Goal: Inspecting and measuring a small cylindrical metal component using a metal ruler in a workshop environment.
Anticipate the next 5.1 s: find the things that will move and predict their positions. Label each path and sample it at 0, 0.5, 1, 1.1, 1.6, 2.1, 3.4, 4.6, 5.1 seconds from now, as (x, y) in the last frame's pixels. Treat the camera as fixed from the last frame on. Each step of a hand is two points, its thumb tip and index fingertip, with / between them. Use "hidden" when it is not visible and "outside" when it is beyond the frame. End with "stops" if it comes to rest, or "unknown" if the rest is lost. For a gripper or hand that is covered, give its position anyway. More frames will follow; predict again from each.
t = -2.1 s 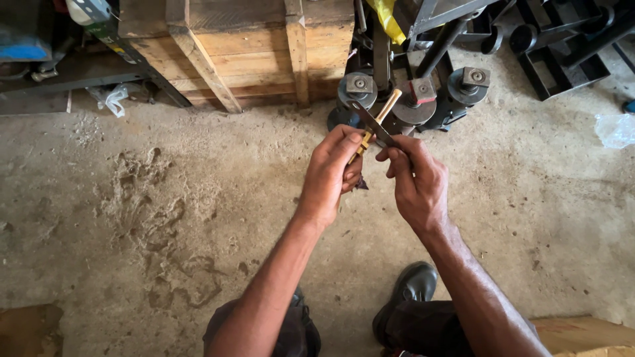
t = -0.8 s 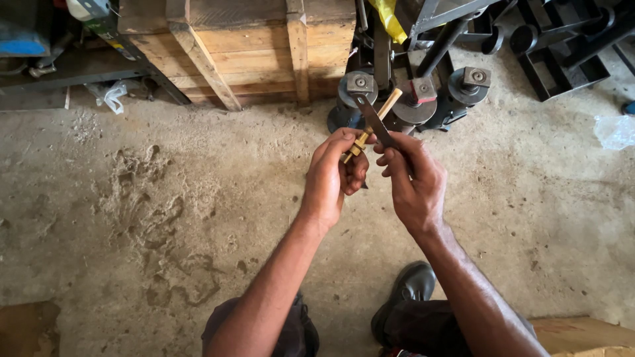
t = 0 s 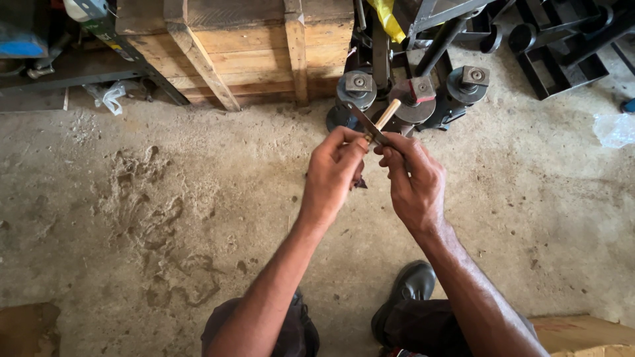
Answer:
brass cylindrical valve stem: (373, 132) (359, 122) (340, 114) (344, 116) (374, 128) (374, 126) (368, 130) (364, 132) (353, 127)
flat steel blade (ruler): (371, 128) (368, 132) (402, 121) (408, 122) (398, 131) (385, 136) (385, 136) (382, 138) (395, 131)
left hand: (365, 143)/(367, 148) (346, 134)/(351, 142) (320, 130)/(344, 128) (323, 132)/(347, 130) (353, 134)/(374, 128) (353, 137)/(375, 131) (356, 138)/(365, 148) (349, 136)/(369, 148) (339, 134)/(359, 137)
right hand: (389, 148)/(385, 136) (384, 151)/(380, 140) (413, 139)/(410, 134) (415, 136)/(410, 134) (404, 143)/(409, 140) (395, 147)/(398, 143) (397, 144)/(398, 139) (395, 143)/(394, 139) (403, 139)/(406, 135)

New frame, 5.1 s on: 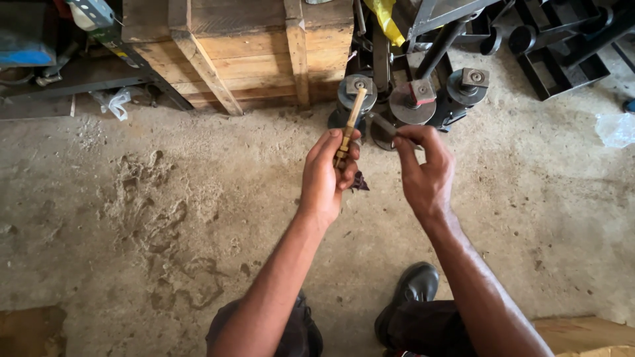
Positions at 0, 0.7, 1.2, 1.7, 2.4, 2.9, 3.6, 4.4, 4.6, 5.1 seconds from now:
brass cylindrical valve stem: (350, 127) (359, 134) (356, 130) (361, 132) (367, 139) (372, 141) (358, 126) (363, 128) stops
flat steel blade (ruler): (391, 130) (376, 139) (382, 135) (380, 138) (370, 139) (369, 138) (396, 126) (383, 139) stops
left hand: (337, 134)/(356, 137) (340, 133)/(356, 137) (344, 137)/(359, 139) (349, 138)/(361, 144) (366, 144)/(366, 148) (372, 150)/(365, 143) (342, 135)/(354, 133) (357, 141)/(356, 133) stops
right hand: (399, 138)/(402, 134) (387, 143)/(389, 139) (392, 143)/(395, 137) (388, 144)/(391, 138) (387, 146)/(388, 141) (384, 147)/(384, 142) (404, 138)/(407, 133) (388, 147)/(394, 141) (386, 148)/(392, 144) (384, 149)/(388, 148)

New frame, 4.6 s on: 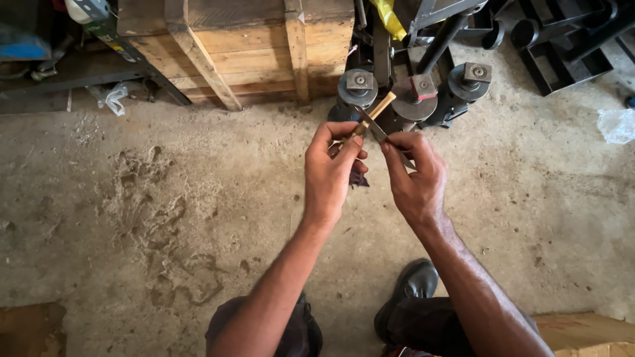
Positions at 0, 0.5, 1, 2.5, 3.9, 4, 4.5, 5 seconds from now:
brass cylindrical valve stem: (363, 125) (363, 127) (368, 136) (371, 131) (386, 154) (391, 158) (411, 175) (495, 257)
flat steel blade (ruler): (383, 137) (381, 140) (376, 133) (398, 140) (407, 149) (405, 153) (466, 116) (474, 151)
left hand: (359, 138)/(357, 130) (358, 139)/(357, 130) (366, 145)/(361, 131) (356, 137)/(364, 133) (366, 154)/(379, 155) (369, 157)/(385, 160) (383, 173)/(399, 174) (483, 269)/(492, 255)
right hand: (386, 144)/(392, 141) (384, 146)/(388, 145) (382, 148)/(388, 146) (397, 146)/(396, 143) (400, 159)/(399, 155) (403, 164)/(401, 158) (461, 144)/(452, 143) (476, 177)/(469, 159)

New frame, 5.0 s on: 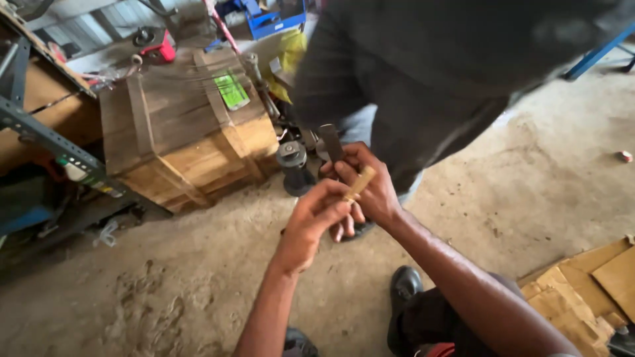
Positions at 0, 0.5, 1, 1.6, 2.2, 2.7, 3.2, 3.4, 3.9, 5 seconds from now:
brass cylindrical valve stem: (351, 195) (347, 194) (310, 166) (306, 165) (306, 162) (306, 171) (306, 166) (308, 173) (309, 174) outside
flat steel blade (ruler): (333, 150) (340, 152) (347, 154) (326, 147) (311, 163) (316, 153) (311, 162) (323, 149) (330, 151) outside
left hand: (345, 203)/(353, 197) (338, 198)/(356, 187) (306, 173)/(314, 155) (308, 172)/(310, 155) (304, 173)/(311, 163) (305, 175)/(311, 161) (305, 175)/(309, 165) (310, 178)/(313, 166) (309, 180)/(313, 167) outside/(375, 348)
right hand: (340, 163)/(336, 156) (343, 183)/(338, 178) (361, 153)/(341, 134) (333, 164)/(333, 163) (326, 172)/(322, 169) (332, 164)/(328, 165) (325, 170)/(326, 169) (340, 159)/(337, 160) (342, 161)/(339, 160) outside

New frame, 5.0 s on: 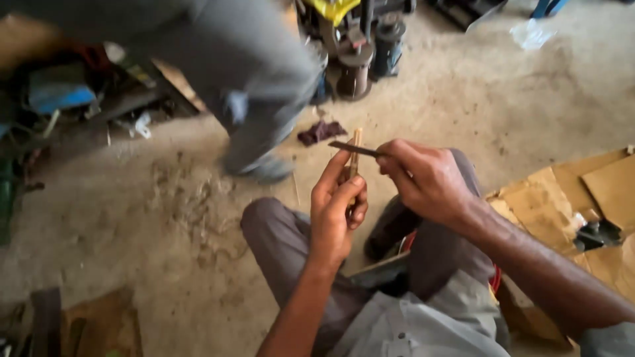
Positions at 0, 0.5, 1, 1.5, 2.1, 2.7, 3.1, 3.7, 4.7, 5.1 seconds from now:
brass cylindrical valve stem: (354, 167) (341, 170) (309, 85) (290, 65) (289, 73) (288, 74) (291, 75) (285, 71) (290, 68) (290, 69)
flat steel blade (ruler): (365, 151) (343, 163) (314, 79) (295, 49) (295, 65) (290, 65) (298, 55) (329, 41) (303, 57) (296, 63)
left hand: (359, 181)/(355, 147) (347, 178)/(347, 163) (292, 77)/(314, 80) (272, 56)/(295, 57) (271, 64)/(293, 67) (265, 64)/(295, 69) (269, 63)/(297, 66) (273, 62)/(293, 61) (282, 64)/(291, 55) (284, 65)/(292, 52)
right hand: (383, 162)/(383, 158) (362, 171)/(362, 166) (324, 89)/(326, 91) (305, 58)/(308, 60) (304, 70)/(301, 67) (301, 71)/(302, 70) (307, 60)/(309, 61) (332, 53)/(331, 52) (308, 62)/(307, 58) (304, 67)/(302, 64)

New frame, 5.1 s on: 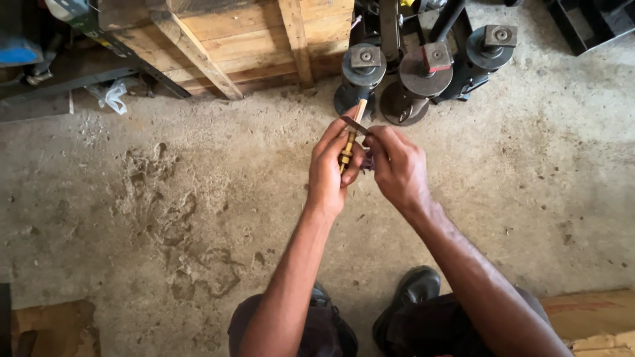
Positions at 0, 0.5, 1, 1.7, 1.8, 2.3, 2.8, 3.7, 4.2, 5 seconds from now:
flat steel blade (ruler): (362, 130) (378, 108) (368, 126) (369, 128) (374, 112) (366, 125) (372, 116) (363, 129) (374, 112) (408, 98)
left hand: (344, 133)/(358, 110) (351, 138)/(365, 117) (345, 138)/(357, 121) (345, 139)/(357, 122) (350, 139)/(363, 120) (347, 139)/(357, 121) (351, 139)/(364, 121) (346, 136)/(361, 125) (352, 140)/(367, 124) (349, 130)/(370, 114)
right hand: (374, 139)/(371, 134) (388, 120)/(386, 117) (375, 135)/(377, 132) (375, 135)/(378, 136) (382, 122)/(383, 122) (373, 135)/(378, 136) (378, 128)/(382, 129) (371, 139)/(375, 139) (380, 122)/(384, 123) (407, 111)/(404, 118)

